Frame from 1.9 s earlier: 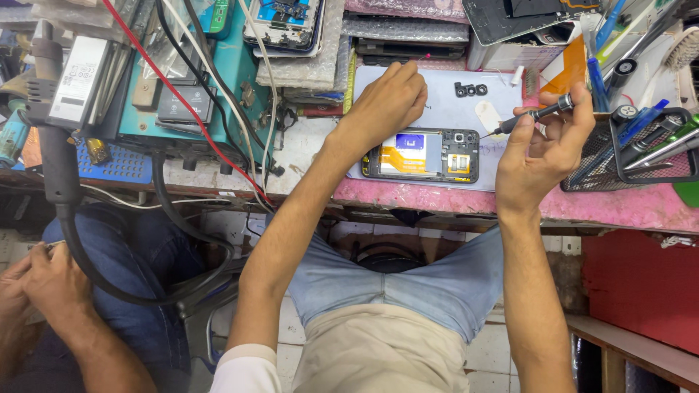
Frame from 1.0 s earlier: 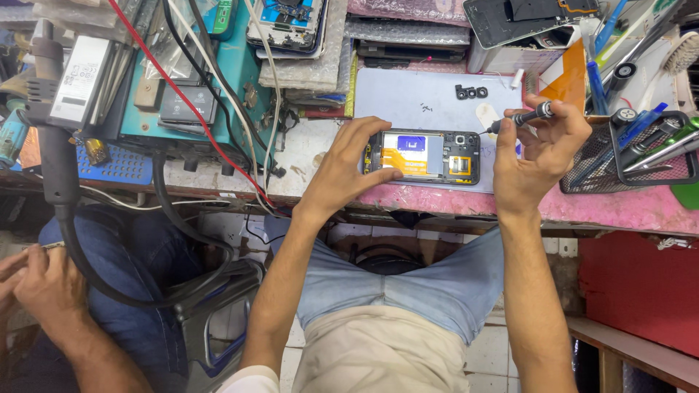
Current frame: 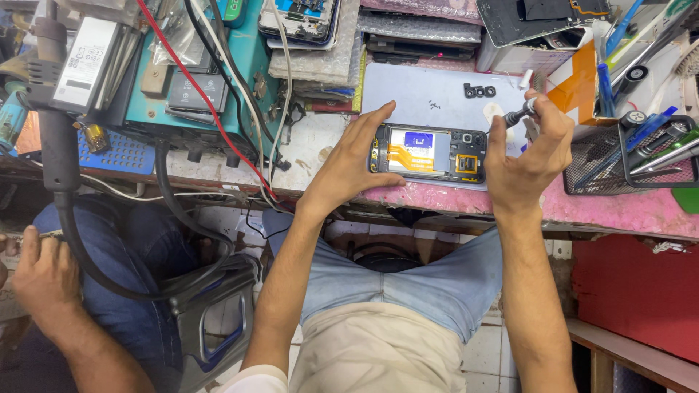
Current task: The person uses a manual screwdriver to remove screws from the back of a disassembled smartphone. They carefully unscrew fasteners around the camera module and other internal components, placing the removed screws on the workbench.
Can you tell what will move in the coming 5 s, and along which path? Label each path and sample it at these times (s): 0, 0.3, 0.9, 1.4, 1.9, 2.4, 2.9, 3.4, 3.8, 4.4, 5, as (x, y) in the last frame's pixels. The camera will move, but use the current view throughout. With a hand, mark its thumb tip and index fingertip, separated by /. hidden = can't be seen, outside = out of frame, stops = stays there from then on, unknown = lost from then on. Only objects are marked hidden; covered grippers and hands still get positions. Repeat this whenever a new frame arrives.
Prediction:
black precision screwdriver: (514, 117) (514, 116) (515, 111) (516, 110) (515, 112) (518, 113) (516, 110) (519, 111) (519, 115) (540, 117) (548, 115)
left hand: (401, 185)/(391, 103) (401, 185)/(391, 103) (402, 184)/(393, 107) (402, 184)/(392, 106) (401, 184)/(392, 108) (402, 186)/(393, 110) (401, 184)/(394, 112) (401, 184)/(395, 113) (423, 162)/(418, 122) (486, 129)/(484, 125) (486, 126)/(476, 120)
right hand: (509, 119)/(539, 99) (513, 120)/(544, 92) (522, 127)/(550, 83) (513, 125)/(546, 87) (522, 131)/(547, 90) (513, 124)/(546, 93) (526, 132)/(549, 87) (513, 120)/(549, 91) (522, 131)/(552, 93) (522, 121)/(576, 105) (529, 119)/(586, 104)

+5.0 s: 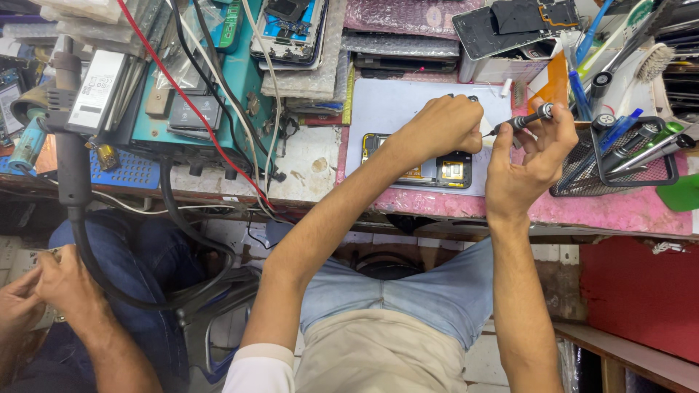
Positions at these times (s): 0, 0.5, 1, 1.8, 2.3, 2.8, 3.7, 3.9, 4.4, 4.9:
black precision screwdriver: (521, 121) (522, 120) (523, 119) (509, 117) (502, 127) (510, 119) (380, 163) stops
left hand: (469, 134)/(459, 129) (413, 96)/(415, 90) (419, 102)/(430, 75) (366, 117)/(363, 101) (320, 155)/(321, 145) (331, 171)/(328, 161) (358, 199)/(346, 171) (357, 198)/(348, 168) stops
right hand: (505, 126)/(554, 110) (506, 125)/(553, 109) (508, 125)/(556, 108) (491, 137)/(507, 107) (493, 133)/(506, 119) (504, 139)/(521, 108) (381, 172)/(392, 142) (370, 169)/(384, 142) (395, 169)/(375, 143) (385, 168)/(381, 140)

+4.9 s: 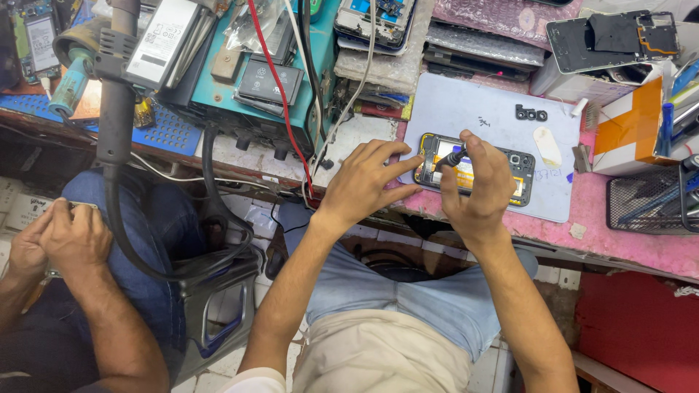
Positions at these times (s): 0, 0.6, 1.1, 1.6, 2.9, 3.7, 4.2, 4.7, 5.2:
black precision screwdriver: (453, 157) (453, 159) (453, 157) (464, 153) (465, 143) (453, 131) (457, 130) (463, 131) (501, 129)
left hand: (416, 192)/(419, 159) (416, 190)/(420, 158) (416, 190)/(420, 158) (420, 175)/(420, 162) (418, 146)/(413, 137) (415, 151)/(416, 136) (419, 153)/(420, 143) (430, 153)/(432, 147) (420, 156)/(425, 149)
right hand: (456, 166)/(474, 137) (466, 172)/(475, 139) (468, 167)/(483, 134) (459, 159)/(495, 126) (456, 148)/(492, 130) (464, 151)/(472, 108) (476, 143)/(484, 104) (470, 142)/(493, 106) (494, 132)/(537, 122)

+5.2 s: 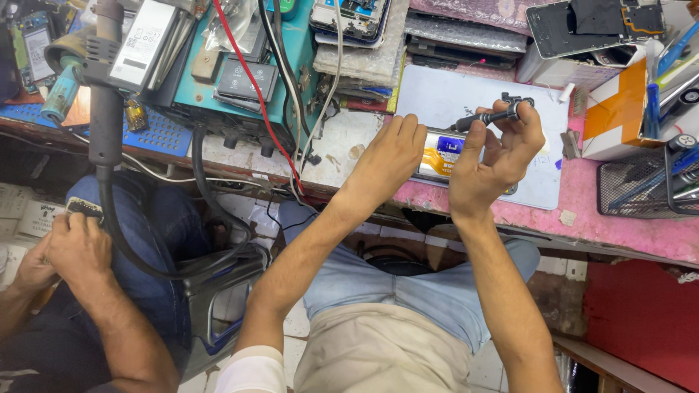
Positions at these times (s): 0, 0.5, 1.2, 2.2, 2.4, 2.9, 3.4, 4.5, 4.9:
black precision screwdriver: (485, 118) (517, 119) (519, 118) (435, 123) (434, 125) (435, 125) (434, 125) (431, 125) (412, 125)
left hand: (407, 149)/(412, 142) (443, 109)/(451, 102) (463, 102)/(479, 89) (414, 181)/(398, 105) (414, 181)/(399, 106) (413, 180)/(401, 108) (414, 180)/(403, 109) (413, 180)/(402, 109) (413, 180)/(395, 107)
right hand: (478, 121)/(519, 109) (513, 121)/(560, 114) (518, 119)/(562, 113) (427, 130)/(454, 106) (426, 130)/(455, 108) (425, 132)/(453, 111) (425, 133)/(452, 111) (422, 134)/(446, 110) (400, 132)/(415, 105)

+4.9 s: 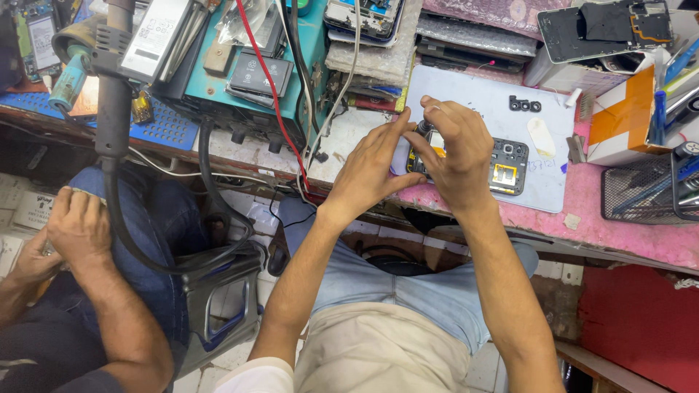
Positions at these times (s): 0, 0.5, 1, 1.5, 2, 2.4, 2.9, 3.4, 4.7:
black precision screwdriver: (424, 127) (426, 120) (435, 117) (435, 117) (480, 111) (518, 118) (534, 118) (456, 111) (433, 99)
left hand: (421, 182)/(405, 109) (420, 182)/(404, 108) (421, 183)/(404, 108) (420, 182)/(405, 110) (409, 140)/(409, 134) (420, 131)/(425, 123) (473, 95)/(468, 93) (425, 146)/(414, 94) (432, 184)/(401, 88)
right hand: (410, 134)/(428, 107) (443, 139)/(435, 98) (438, 133)/(448, 99) (448, 132)/(455, 94) (475, 117)/(515, 96) (513, 126)/(558, 116) (526, 125)/(575, 121) (452, 119)/(484, 98) (442, 114)/(446, 70)

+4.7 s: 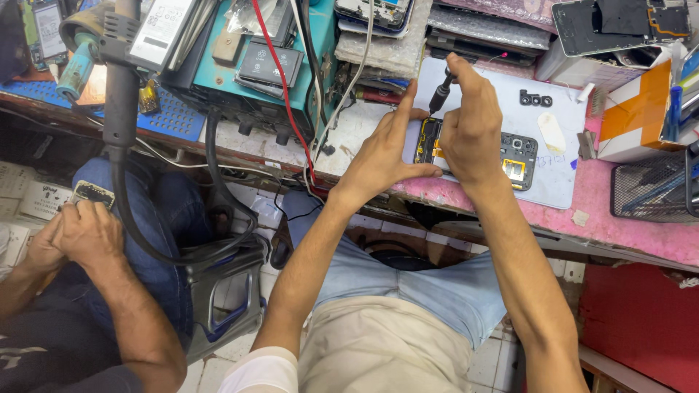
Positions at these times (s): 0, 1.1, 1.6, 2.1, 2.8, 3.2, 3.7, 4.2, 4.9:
black precision screwdriver: (442, 91) (451, 93) (451, 93) (472, 90) (469, 93) (449, 93) (461, 92) stops
right hand: (450, 106)/(457, 60) (462, 110)/(473, 64) (473, 108)/(474, 61) (471, 92)/(501, 64) (464, 95)/(493, 63) (459, 103)/(468, 66) (463, 105)/(476, 61) (459, 105)/(474, 61) (452, 104)/(477, 63)

